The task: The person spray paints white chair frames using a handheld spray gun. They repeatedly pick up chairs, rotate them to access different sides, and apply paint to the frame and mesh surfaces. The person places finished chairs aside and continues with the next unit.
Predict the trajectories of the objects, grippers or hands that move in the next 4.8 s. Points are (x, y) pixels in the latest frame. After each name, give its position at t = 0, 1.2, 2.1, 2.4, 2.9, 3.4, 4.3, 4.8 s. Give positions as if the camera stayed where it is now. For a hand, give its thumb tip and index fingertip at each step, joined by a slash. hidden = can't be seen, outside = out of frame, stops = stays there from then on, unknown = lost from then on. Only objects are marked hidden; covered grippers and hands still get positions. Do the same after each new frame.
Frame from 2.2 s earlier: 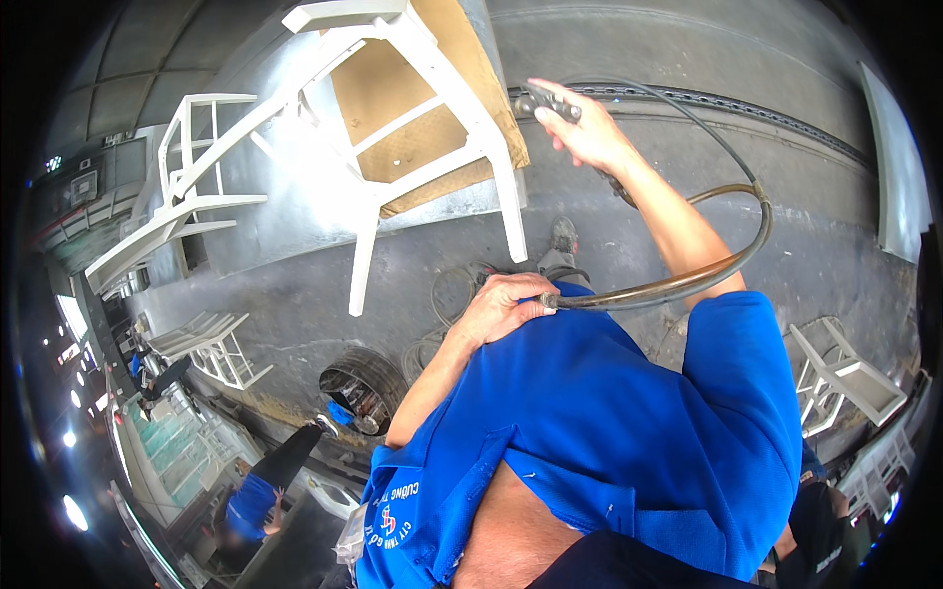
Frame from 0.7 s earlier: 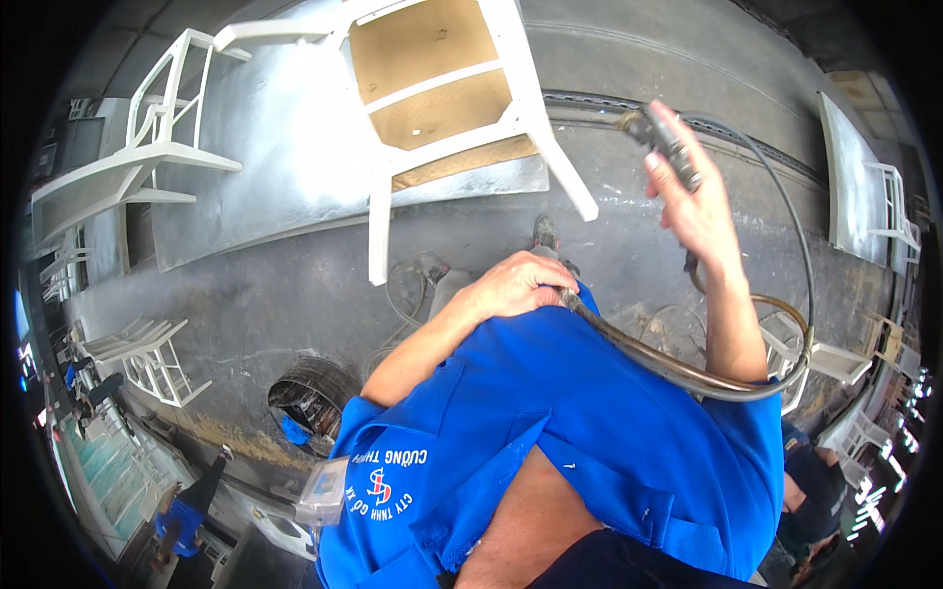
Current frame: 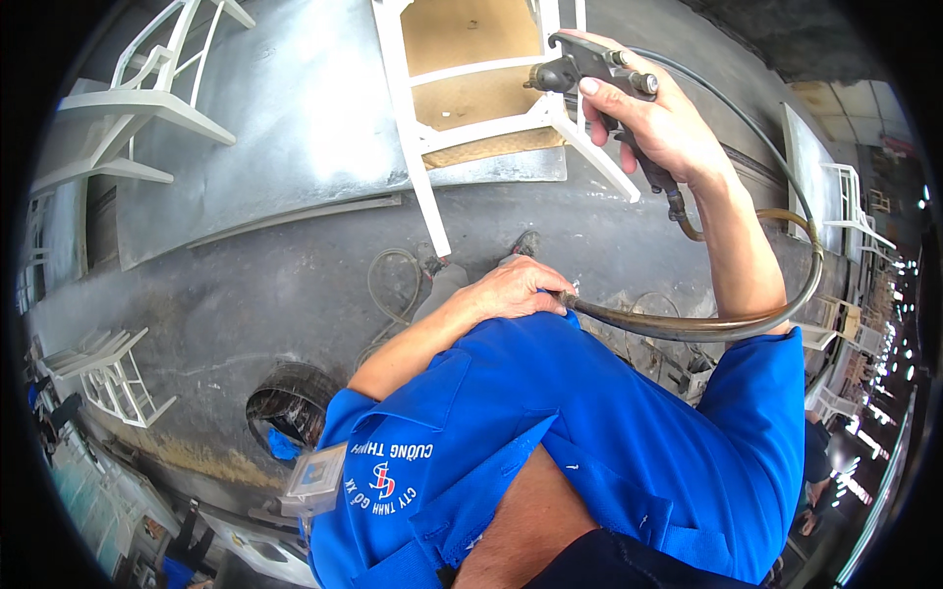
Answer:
metal spray gun: (592, 71) (589, 16) (594, 118) (520, 180) (576, 182) (544, 206) (408, 191) (375, 248)
dark spray gun hose: (707, 330) (651, 340) (616, 378) (600, 362) (589, 378) (591, 375) (373, 443) (307, 446)
left hand: (560, 312)/(572, 294) (502, 309)/(516, 292) (473, 321)/(494, 308) (474, 328)/(493, 316) (476, 337)/(491, 324) (489, 341)/(505, 329) (321, 308)/(342, 307) (283, 304)/(298, 302)
right hand: (583, 86)/(565, 49) (565, 24)/outside (574, 122)/(588, 85) (509, 188)/(515, 157) (564, 187)/(579, 162) (534, 212)/(543, 181) (381, 206)/(421, 155) (349, 250)/(393, 217)

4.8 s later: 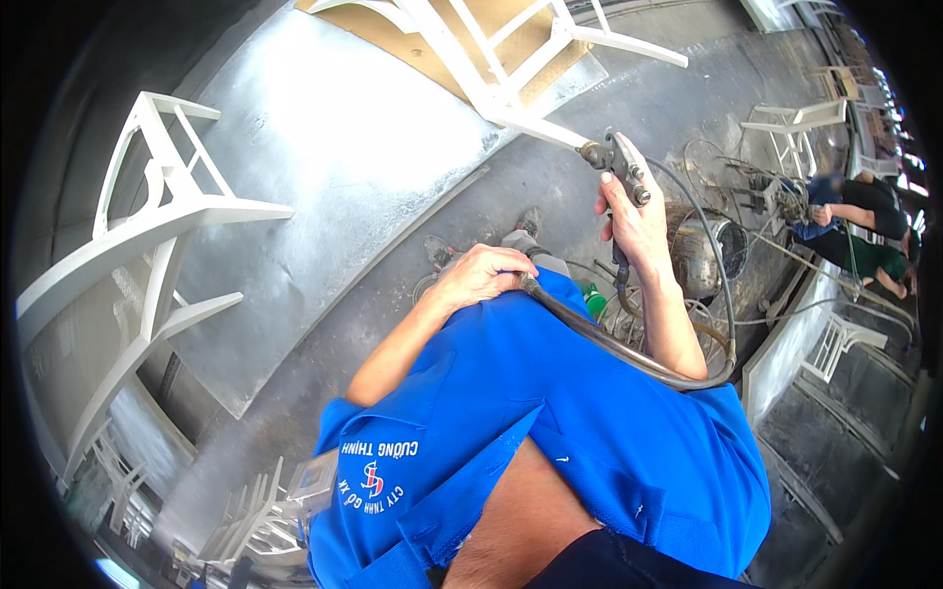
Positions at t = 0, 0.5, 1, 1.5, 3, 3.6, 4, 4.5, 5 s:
metal spray gun: (620, 165) (529, 134) (513, 70) (498, 69) (514, 78) (526, 124) (545, 115) (639, 193) (653, 230)
dark spray gun hose: (648, 367) (597, 343) (587, 318) (587, 323) (569, 324) (567, 341) (571, 363) (636, 362) (666, 373)
left hand: (519, 283)/(534, 271) (467, 296)/(483, 282) (457, 300)/(468, 282) (455, 299)/(468, 282) (448, 314)/(458, 299) (444, 312)/(455, 300) (444, 307)/(459, 294) (526, 296)/(551, 288) (656, 345)/(664, 342)
right hand: (602, 177)/(613, 138) (520, 143)/(531, 110) (494, 81)/(507, 49) (481, 83)/(491, 43) (496, 88)/(509, 56) (512, 133)/(526, 103) (522, 127)/(540, 83) (627, 215)/(636, 148) (652, 248)/(658, 206)

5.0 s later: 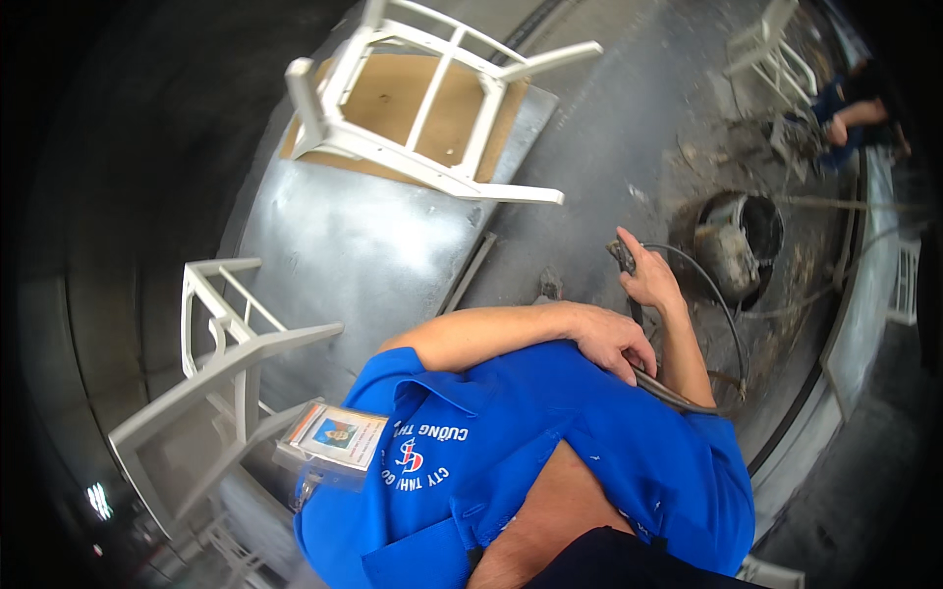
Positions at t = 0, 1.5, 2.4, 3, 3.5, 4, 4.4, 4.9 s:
metal spray gun: (625, 258) hidden hidden hidden hidden hidden (491, 205) (491, 205)
white mesh-back chair frame: (398, 118) (398, 118) (396, 99) (366, 99) (392, 62) (312, 26) (250, 91) (256, 126)
dark spray gun hose: (678, 401) (528, 222) stops
left hand: (628, 386)/(648, 376) (380, 179)/(389, 181) (313, 153)/(327, 163) (326, 168)/(342, 163) (313, 99)/(316, 103) (172, 35)/(176, 34) (162, 80)/(146, 84) (181, 167)/(162, 165)
right hand: (628, 277)/(623, 229) (490, 83)/(467, 45) (380, 85)/(375, 26) (440, 0)/outside outside outside (402, 172)/(399, 166) (402, 212)/(402, 208)

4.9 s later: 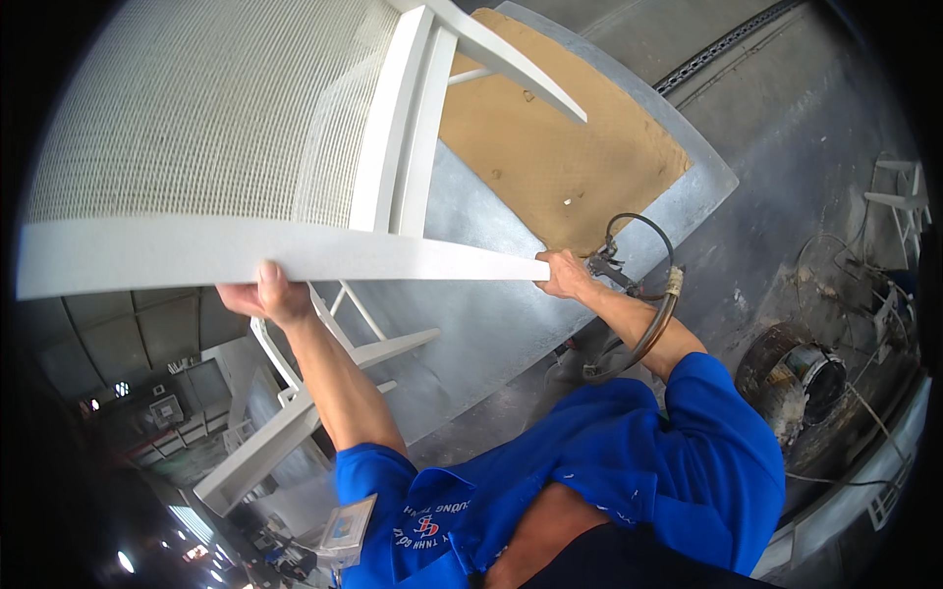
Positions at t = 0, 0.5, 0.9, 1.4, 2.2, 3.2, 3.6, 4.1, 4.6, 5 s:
white mesh-back chair frame: (376, 162) (328, 207) (282, 225) (264, 238) (261, 245) (316, 186) (290, 282) (226, 467) (264, 491) (264, 491)
brown cardboard sheet: (553, 147) (553, 147) (553, 147) (553, 147) (550, 126) (664, 120) outside hidden hidden hidden
left hand: (261, 264)/(231, 233) (174, 342)/(181, 335) (165, 336)/(177, 344) (158, 335)/(163, 342) (160, 330)/(162, 339) (206, 282)/(198, 278) (385, 328)/(353, 314) (485, 266)/(443, 232) (483, 323)/(446, 300) (242, 438)/(241, 452)
right hand: (538, 277)/(539, 270) (519, 290)/(516, 272) (578, 210)/(599, 220) (593, 196)/(628, 223) (598, 198)/(616, 217) (762, 216)/(769, 197) (806, 497)/(834, 482) unknown

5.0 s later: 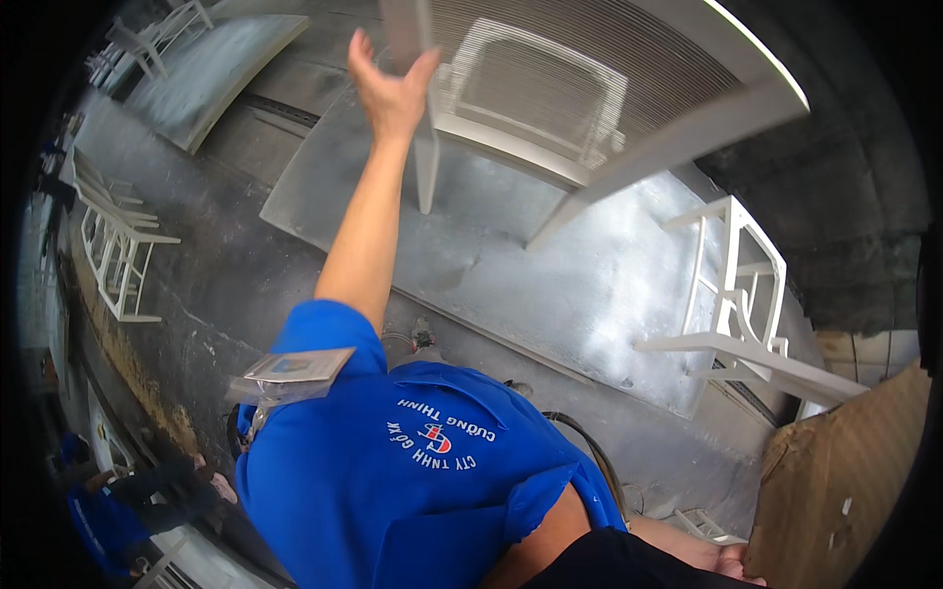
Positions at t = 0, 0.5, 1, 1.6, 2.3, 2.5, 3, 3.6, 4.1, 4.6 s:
metal spray gun: (422, 351) (422, 351) (422, 351) (422, 351) (422, 351) (422, 351) hidden hidden (639, 370) (610, 210)
white mesh-back chair frame: (538, 118) (522, 103) (402, 106) (388, 115) (430, 120) (430, 122) (430, 122) (430, 122) (502, 154) (399, 185)
brown cardboard sheet: (840, 486) (786, 260) (609, 202) (620, 260) (614, 282) (663, 261) stops
dark spray gun hose: (592, 446) (592, 446) (592, 446) (592, 446) (592, 446) (592, 446) (441, 449) (399, 469) (493, 511) (551, 441)
left hand: (437, 55)/(360, 38) (412, 8)/outside (292, 4)/outside (245, 34)/(232, 23) (260, 42)/(236, 27) (314, 128)/(281, 105) (377, 434)/(409, 435) (296, 422)/(328, 436) (320, 47)/outside (124, 184)/(190, 76)
right hand: (763, 588)/(778, 588) (764, 412)/(783, 418) (605, 338)/(618, 337) (584, 345)/(598, 352) (583, 352)/(580, 389) (576, 357)/(578, 382) (527, 345)/(553, 355) (411, 409)/(423, 408) (631, 368)/(673, 365) (585, 213)/(629, 183)

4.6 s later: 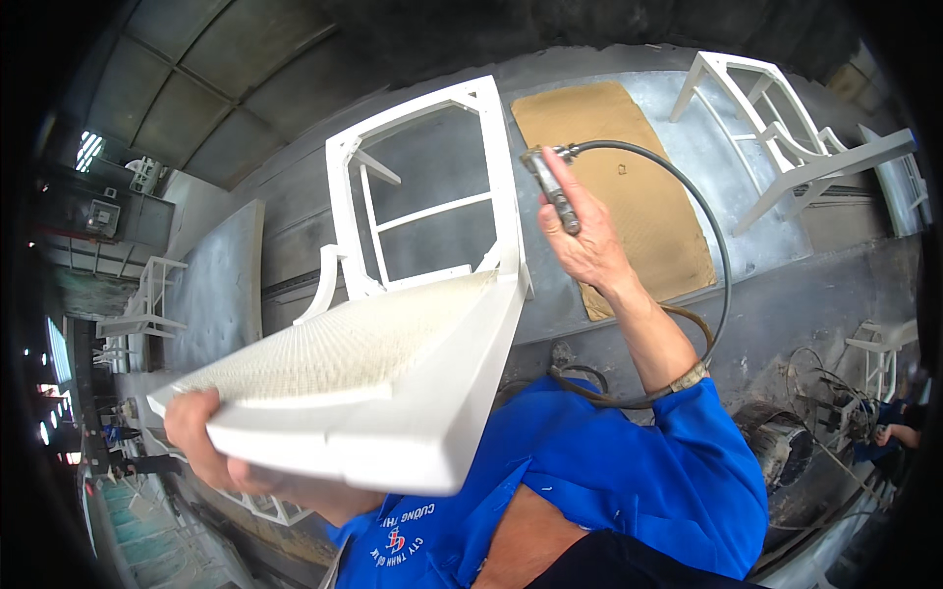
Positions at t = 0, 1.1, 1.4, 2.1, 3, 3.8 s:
metal spray gun: (551, 187) (507, 189) (502, 182) (445, 151) (467, 176) (614, 190)
white mesh-back chair frame: (405, 302) (404, 312) (404, 311) (408, 332) (405, 331) (413, 247)
dark spray gun hose: (678, 386) (657, 371) (655, 361) (646, 291) (666, 299) (671, 423)
left hand: (232, 481)/(207, 391) (257, 537)/(209, 439) (261, 540)/(212, 443) (302, 579)/(236, 480) (281, 572)/(220, 468) (216, 365)/(201, 325)
right hand: (535, 210)/(545, 151) (491, 208)/(499, 157) (489, 196)/(494, 155) (435, 167)/(425, 134) (466, 192)/(449, 165) (601, 211)/(615, 161)

